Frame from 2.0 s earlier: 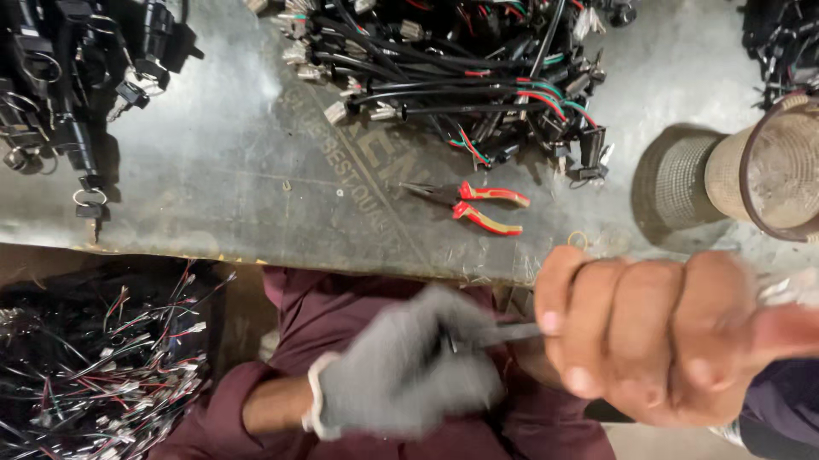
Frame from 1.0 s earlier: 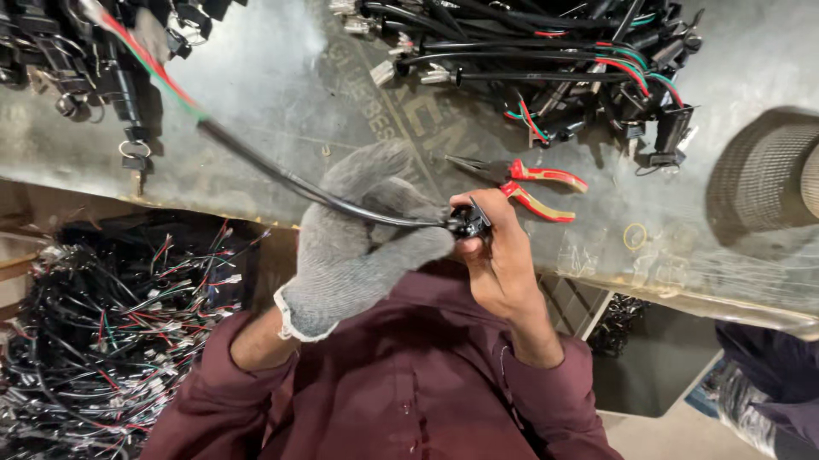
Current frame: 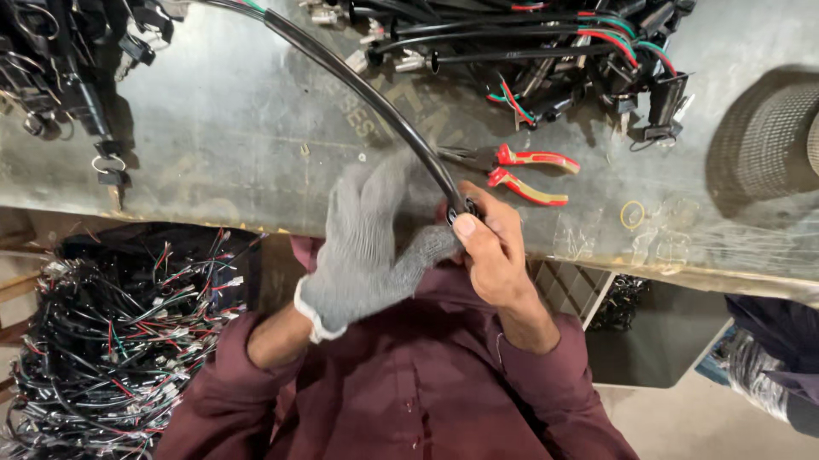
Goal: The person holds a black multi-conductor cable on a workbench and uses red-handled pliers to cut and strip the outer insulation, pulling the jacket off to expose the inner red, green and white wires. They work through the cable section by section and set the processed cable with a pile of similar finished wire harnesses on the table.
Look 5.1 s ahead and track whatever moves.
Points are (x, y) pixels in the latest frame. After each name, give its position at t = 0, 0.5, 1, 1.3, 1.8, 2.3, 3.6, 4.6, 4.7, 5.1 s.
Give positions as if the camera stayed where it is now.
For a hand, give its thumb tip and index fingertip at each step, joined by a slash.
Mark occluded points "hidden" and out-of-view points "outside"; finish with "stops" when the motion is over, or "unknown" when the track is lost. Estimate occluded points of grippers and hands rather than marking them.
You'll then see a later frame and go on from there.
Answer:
red-handled pliers: (499, 166) (499, 166) (499, 166) (498, 177) (470, 216) (461, 218) (452, 230) (471, 180) stops
black cable with key switch: (390, 118) (340, 266) (401, 101) (441, 101) (514, 156) (482, 122) (506, 154) hidden hidden hidden
black cable with key switch: (537, 32) (537, 32) (537, 32) (537, 32) (537, 32) (537, 32) (537, 32) (542, 41) (543, 34) outside
left hand: (446, 234)/(429, 162) (424, 316)/(435, 285) (425, 208)/(437, 161) (414, 211)/(423, 181) (419, 249)/(407, 185) (418, 255)/(404, 171) (424, 271)/(432, 181) (323, 168)/(274, 97) (383, 192)/(360, 124) (448, 227)/(458, 169)
right hand: (463, 227)/(449, 220) (451, 292)/(410, 243) (433, 234)/(461, 182) (468, 194)/(519, 158) (466, 220)/(464, 194) (440, 220)/(458, 196) (435, 226)/(444, 208) (579, 67)/(614, 33) (592, 61)/(630, 34) (679, 15)/outside

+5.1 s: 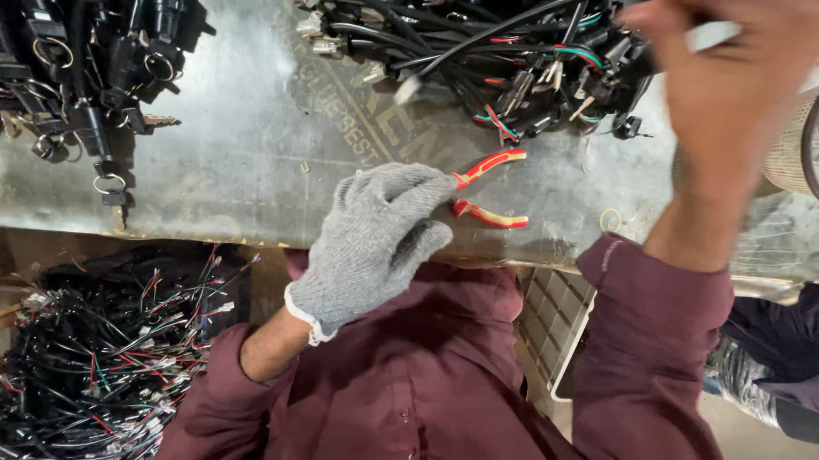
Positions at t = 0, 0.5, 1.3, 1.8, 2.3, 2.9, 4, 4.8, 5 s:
black cable with key switch: (537, 15) (459, 161) (376, 277) (472, 324) (498, 235) (302, 217) (398, 127) (346, 165) (368, 148)
left hand: (443, 237)/(450, 183) (474, 254)/(464, 226) (357, 248)/(378, 225) (447, 331)/(460, 316) (424, 267)/(449, 263) (423, 252)/(405, 195) (431, 284)/(407, 195) (422, 249)/(411, 185) (424, 255)/(412, 176)
right hand: (633, 49)/(648, 33) (521, 176)/(482, 177) (396, 317)/(396, 297) (503, 307)/(471, 301) (681, 174)/(651, 162) (445, 243)/(447, 204) (465, 230)/(455, 191) (444, 249)/(433, 214) (447, 246)/(441, 218)

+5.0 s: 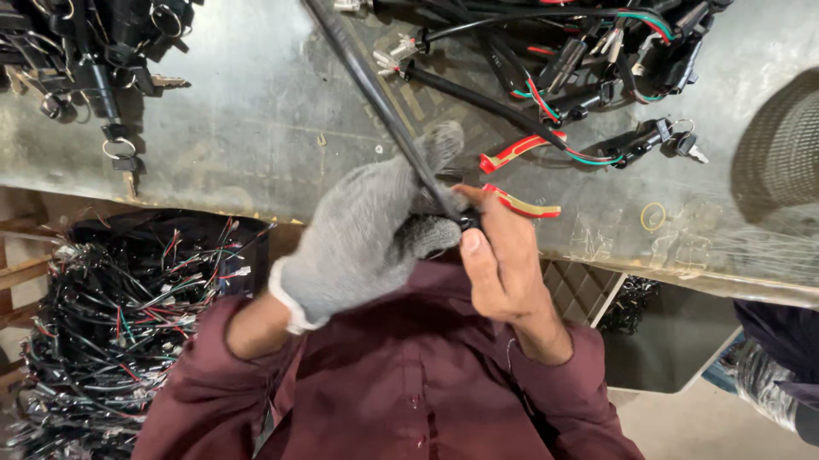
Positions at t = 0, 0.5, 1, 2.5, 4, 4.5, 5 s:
red-handled pliers: (491, 179) (491, 179) (491, 179) (488, 215) (484, 233) (471, 165) (471, 165)
black cable with key switch: (390, 121) (394, 128) (377, 156) (537, 172) (568, 195) hidden hidden
black cable with key switch: (576, 13) (576, 13) (576, 13) (576, 13) (576, 13) (576, 13) (758, 37)
left hand: (445, 242)/(437, 154) (462, 259)/(490, 206) (443, 264)/(453, 245) (450, 276)/(441, 166) (434, 287)/(446, 200) (309, 195)/(275, 137) (452, 297)/(468, 242)
right hand: (469, 232)/(465, 200) (466, 240)/(447, 199) (450, 263)/(427, 213) (452, 206)/(486, 192) (435, 223)/(459, 201) (563, 97)/(589, 55) outside

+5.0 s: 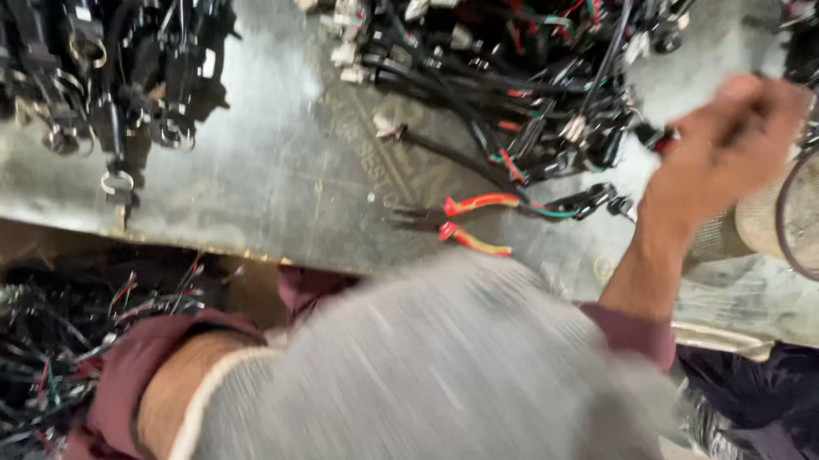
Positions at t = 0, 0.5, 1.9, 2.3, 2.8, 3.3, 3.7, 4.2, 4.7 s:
black cable with key switch: (665, 138) (581, 226) (566, 358) (559, 299) (359, 233) (347, 212) (368, 194) (369, 203) (369, 180)
left hand: (440, 336)/(454, 285) (467, 332)/(469, 295) (480, 363)/(492, 323) (456, 340)/(472, 352) (418, 269)/(423, 242) (436, 279)/(408, 228) (430, 282)/(416, 228) (431, 296)/(446, 248) (427, 285)/(428, 278)
right hand: (733, 86)/(718, 102) (581, 247)/(533, 257) outside/(715, 434) (737, 229)/(689, 222) (443, 281)/(451, 237) (461, 285)/(452, 239) (447, 282)/(445, 243) (438, 273)/(415, 242) (434, 298)/(417, 256)

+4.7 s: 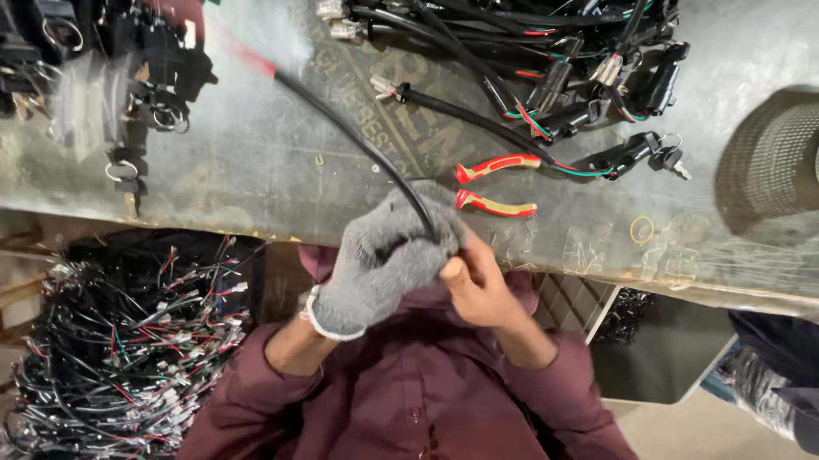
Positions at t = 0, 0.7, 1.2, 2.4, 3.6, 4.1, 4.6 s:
red-handled pliers: (465, 187) (543, 193) (478, 229) (463, 261) (462, 191) stops
black cable with key switch: (365, 147) (477, 120) (526, 186) (521, 156) hidden hidden hidden
black cable with key switch: (493, 79) (493, 79) (493, 79) (493, 79) (560, 31) (444, 185) (425, 299)
left hand: (438, 258)/(440, 250) (414, 235)/(431, 202) (414, 264)/(409, 204) (428, 271)/(424, 200) (387, 196)/(365, 131) (441, 280)/(445, 266) (354, 204)/(415, 190)
right hand: (452, 266)/(435, 222) (520, 208)/(514, 179) (450, 213)/(474, 208) (434, 263)/(464, 242) (581, 82)/(596, 69) (461, 199)/(432, 220) (428, 315)/(434, 295)

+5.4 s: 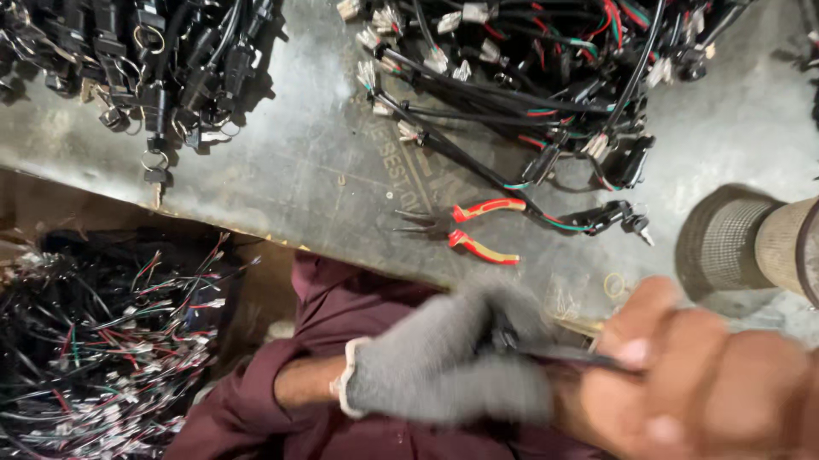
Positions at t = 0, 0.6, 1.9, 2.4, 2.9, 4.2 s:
red-handled pliers: (458, 226) (458, 226) (458, 226) (458, 226) (458, 225) (454, 262)
black cable with key switch: (569, 355) (424, 197) (424, 173) (462, 207) (375, 139) (490, 168)
left hand: (530, 402)/(532, 336) (441, 266)/(455, 259) (463, 282)/(472, 246) (460, 287)/(467, 281) (385, 209)/(400, 183) (429, 289)/(417, 218)
right hand: (772, 408)/(731, 433) (472, 268)/(458, 237) (492, 258)/(474, 257) (479, 286)/(450, 261) (429, 269)/(464, 211) (441, 270)/(447, 246)

